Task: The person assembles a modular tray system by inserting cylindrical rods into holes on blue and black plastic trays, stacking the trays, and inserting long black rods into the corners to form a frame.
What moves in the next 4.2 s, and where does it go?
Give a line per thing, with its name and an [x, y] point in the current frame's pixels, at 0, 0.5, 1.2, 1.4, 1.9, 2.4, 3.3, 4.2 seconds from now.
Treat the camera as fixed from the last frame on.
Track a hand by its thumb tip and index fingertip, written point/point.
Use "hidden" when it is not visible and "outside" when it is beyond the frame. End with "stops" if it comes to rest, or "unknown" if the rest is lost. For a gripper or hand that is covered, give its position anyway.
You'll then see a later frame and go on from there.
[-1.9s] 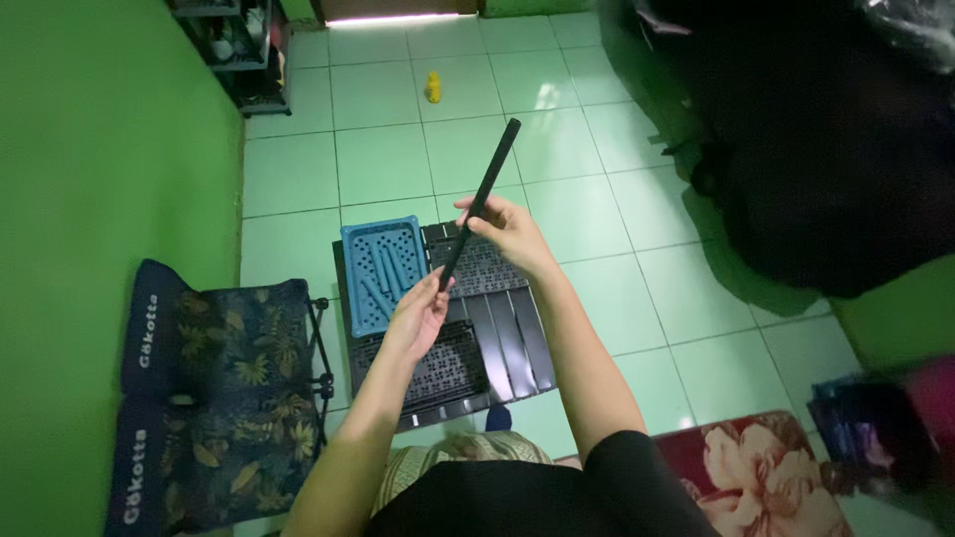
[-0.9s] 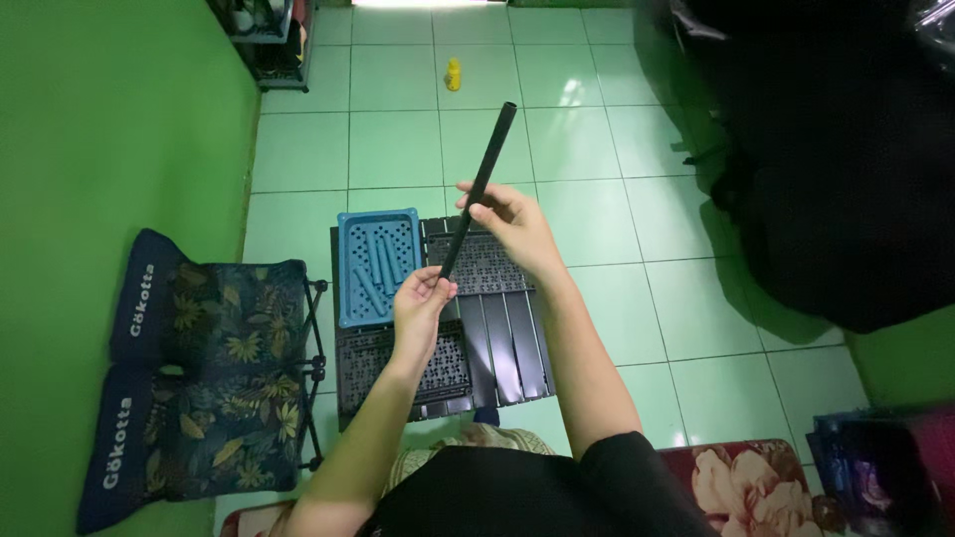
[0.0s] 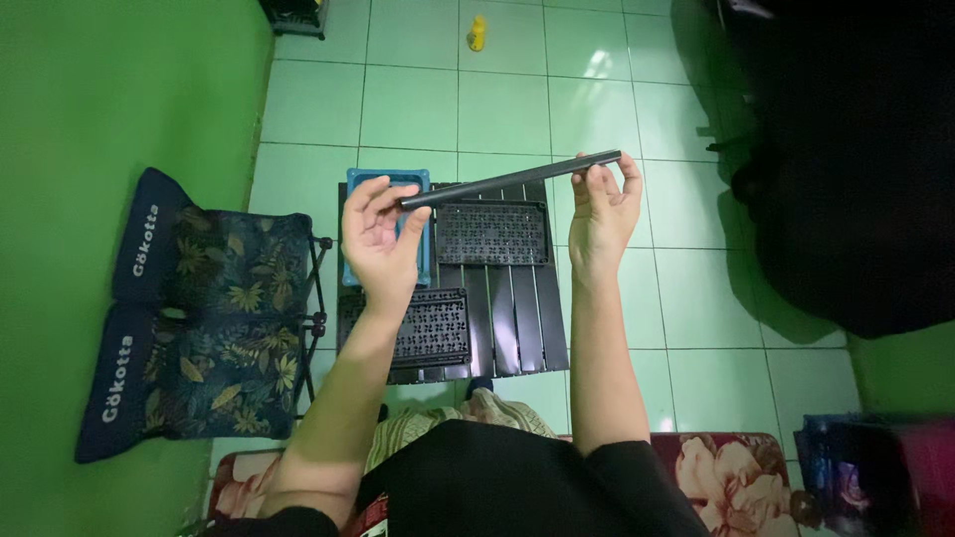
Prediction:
long black rod: [510, 179] [513, 190] [581, 221] [618, 238] [599, 253] [607, 263] [579, 260] [588, 246]
left hand: [426, 211]/[384, 179] [419, 233]/[415, 220] [506, 270]/[505, 222] [509, 262]/[493, 213] [507, 277]/[491, 252] [504, 291]/[485, 266] [502, 296]/[487, 263] [499, 296]/[490, 255]
right hand: [595, 169]/[619, 153] [584, 173]/[631, 134] [581, 223]/[582, 211] [585, 237]/[589, 233] [570, 247]/[576, 247] [575, 260]/[577, 264] [565, 260]/[570, 262] [584, 235]/[578, 251]

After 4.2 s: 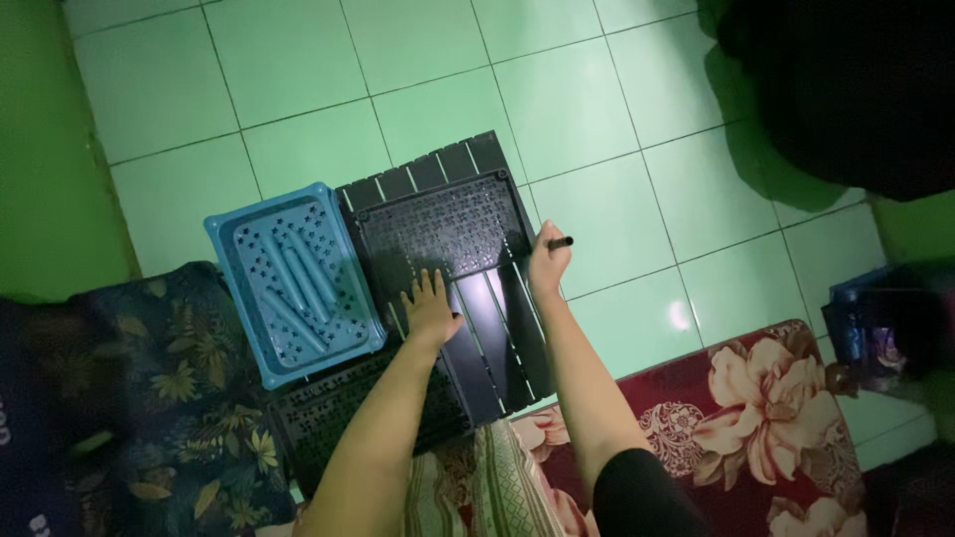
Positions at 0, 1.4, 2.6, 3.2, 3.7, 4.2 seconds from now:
long black rod: hidden hidden [344, 421] [430, 461] [417, 430] [539, 400]
left hand: [461, 318]/[435, 269] [391, 408]/[353, 358] [331, 473]/[292, 418] [342, 459]/[349, 427] [355, 463]/[363, 439] [459, 401]/[455, 363]
right hand: [545, 222]/[542, 245] [490, 335]/[525, 313] [394, 401]/[387, 384] [401, 446]/[407, 423] [429, 451]/[450, 429] [549, 364]/[548, 348]

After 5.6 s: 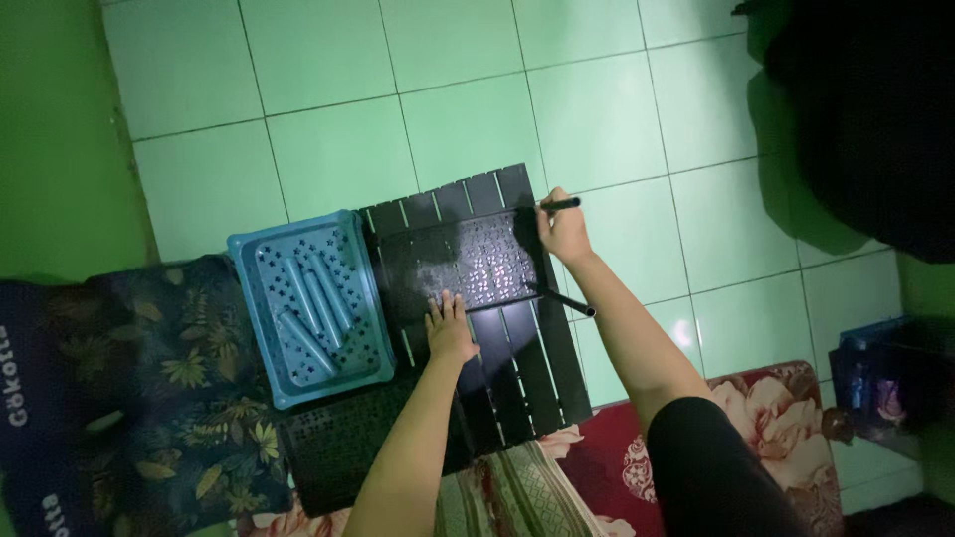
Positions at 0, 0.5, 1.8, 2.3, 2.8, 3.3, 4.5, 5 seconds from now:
long black rod: [555, 206] [553, 195] [538, 224] stops
left hand: [477, 349]/[456, 294] [476, 346]/[457, 291] [471, 345]/[449, 287] [351, 433]/[325, 371] [291, 499]/[276, 428] [315, 465]/[310, 395] [279, 418]/[314, 354] [299, 368]/[341, 312]
right hand: [542, 205]/[547, 204] [529, 208]/[537, 204] [555, 232]/[577, 203] [501, 430]/[518, 420] [381, 446]/[378, 421] [377, 452]/[373, 422] [369, 421]/[387, 427] [359, 441]/[402, 423]

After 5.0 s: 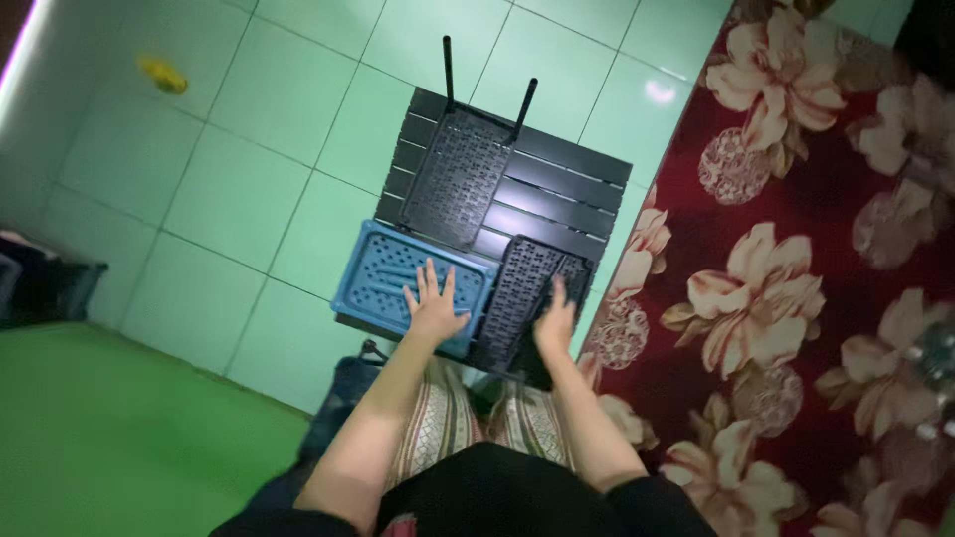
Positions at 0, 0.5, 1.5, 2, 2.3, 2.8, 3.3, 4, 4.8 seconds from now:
long black rod: [524, 109] [524, 109] [524, 109] [529, 84] [504, 76] [420, 102] [399, 102] stops
long black rod: [448, 73] [448, 73] [448, 73] [442, 83] [422, 98] [381, 175] [374, 183] stops
long black rod: [549, 298] [537, 244] [487, 230] [491, 226] [494, 214] [530, 164] [556, 151] [543, 144] [546, 145]
black perforated tray: [458, 178] [458, 178] [458, 178] [482, 176] [479, 177] [465, 190] [459, 184] stops
left hand: [470, 315]/[450, 264] [431, 276]/[421, 229] [442, 241]/[432, 222] [417, 232]/[424, 224] [426, 212]/[446, 196] [448, 245]/[461, 231] [445, 241]/[447, 218] [462, 248]/[453, 206] [465, 248]/[458, 204]
right hand: [552, 314]/[560, 277] [574, 248]/[578, 246] [507, 245]/[512, 240] [512, 254]/[512, 236] [517, 245]/[512, 229] [545, 186]/[548, 179] [558, 167]/[563, 162] [528, 163]/[536, 161] [535, 163]/[540, 159]

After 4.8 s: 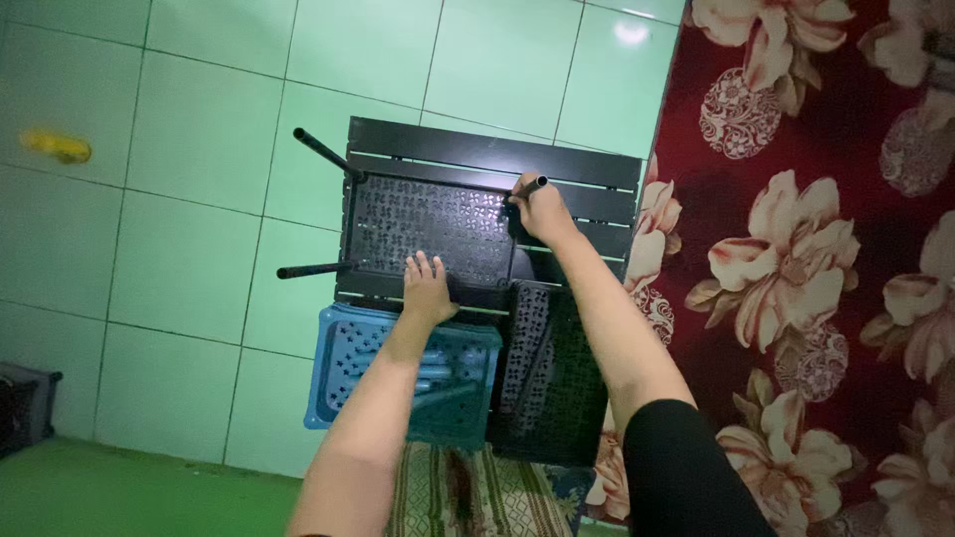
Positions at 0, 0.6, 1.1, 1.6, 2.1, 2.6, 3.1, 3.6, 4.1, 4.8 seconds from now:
long black rod: [530, 358] [530, 358] [530, 358] [530, 358] [530, 358] [539, 397] [552, 411] [412, 446] [399, 474] outside
left hand: [457, 304]/[437, 254] [455, 308]/[435, 257] [456, 310]/[433, 258] [461, 309]/[432, 260] [427, 387]/[410, 327] [422, 406]/[427, 348] [419, 407]/[421, 353] [424, 355]/[431, 338] [395, 356]/[402, 344] [360, 365]/[366, 346]
right hand: [517, 196]/[522, 190] [513, 193]/[517, 191] [507, 195]/[513, 194] [519, 243]/[558, 205] [535, 375]/[561, 356] [513, 372]/[534, 367] [523, 374]/[535, 372] [444, 411]/[449, 396] [444, 406]/[448, 393] [528, 420]/[547, 398]

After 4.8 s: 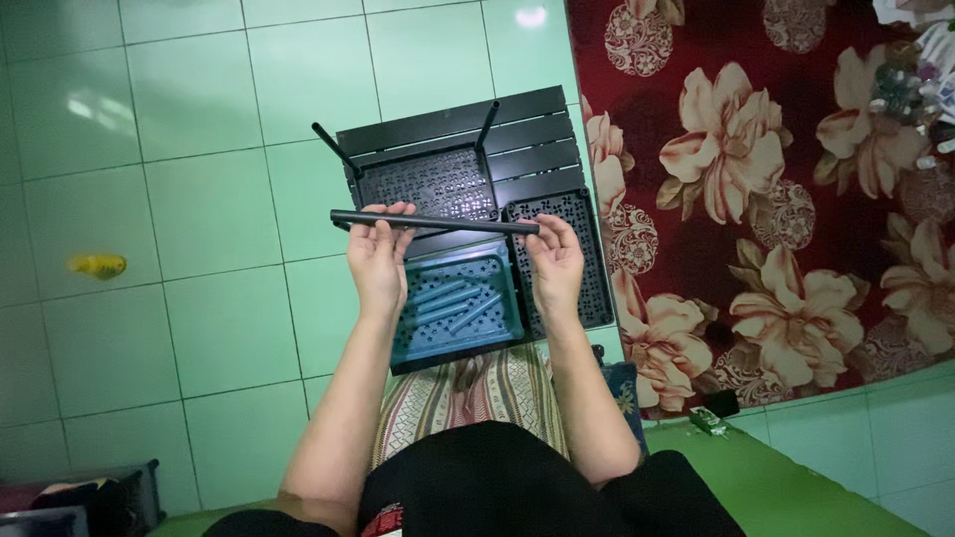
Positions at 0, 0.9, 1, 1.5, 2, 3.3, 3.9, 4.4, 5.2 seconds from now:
long black rod: [336, 149] [336, 149] [336, 149] [336, 149] [336, 149] [319, 91] [321, 79] [315, 83] [315, 83]
long black rod: [356, 212] [356, 212] [356, 212] [356, 212] [356, 212] [356, 175] stops
long black rod: [486, 124] [486, 124] [486, 124] [486, 124] [486, 124] [483, 51] [489, 63] [478, 63] [478, 63]
long black rod: [434, 222] [555, 184] [554, 185] [532, 191] [530, 191] [521, 145] [524, 158] stops
black perforated tray: [427, 189] [427, 189] [427, 189] [427, 189] [427, 189] [421, 135] stops
left hand: [382, 218]/[384, 207] [469, 225]/[447, 209] [468, 224]/[446, 210] [465, 225]/[444, 208] [464, 229]/[443, 211] [386, 198]/[385, 201] [386, 204]/[386, 207] [390, 210]/[368, 195] [383, 231]/[373, 213]
right hand: [530, 237]/[540, 218] [541, 181]/[546, 179] [541, 183]/[546, 181] [525, 185]/[527, 182] [526, 190]/[525, 182] [503, 151]/[511, 147] [508, 162]/[513, 160] [513, 171]/[517, 137] [526, 163]/[520, 144]

